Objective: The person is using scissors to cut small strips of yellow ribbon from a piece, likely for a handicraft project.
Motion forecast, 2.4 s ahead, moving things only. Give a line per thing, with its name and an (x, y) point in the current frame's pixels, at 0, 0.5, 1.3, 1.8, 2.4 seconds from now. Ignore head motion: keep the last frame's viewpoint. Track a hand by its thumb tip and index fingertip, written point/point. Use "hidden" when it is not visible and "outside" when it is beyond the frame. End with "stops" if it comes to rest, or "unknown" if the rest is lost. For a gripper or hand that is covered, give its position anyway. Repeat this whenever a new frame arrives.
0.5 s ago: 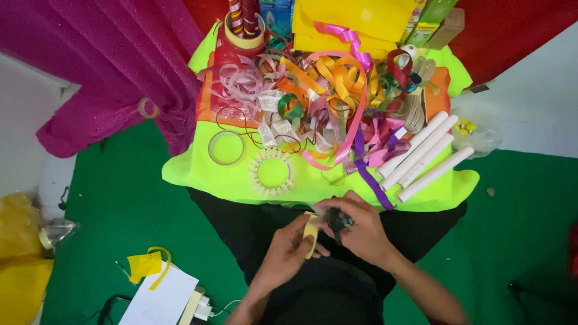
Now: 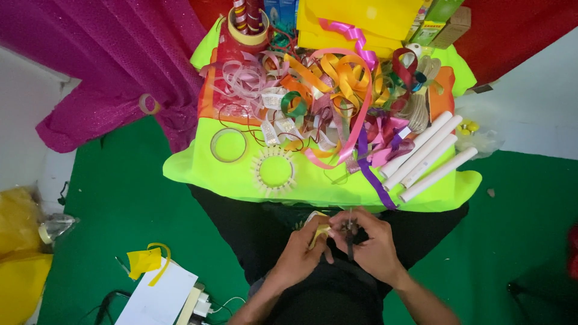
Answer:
black-handled scissors: (350, 234) (355, 235) (348, 250) stops
left hand: (323, 240)/(335, 225) (320, 230)/(327, 235) stops
right hand: (332, 238)/(333, 222) (340, 257)/(343, 231) (343, 276)/(343, 259) (342, 273)/(343, 260) (342, 268)/(343, 259)

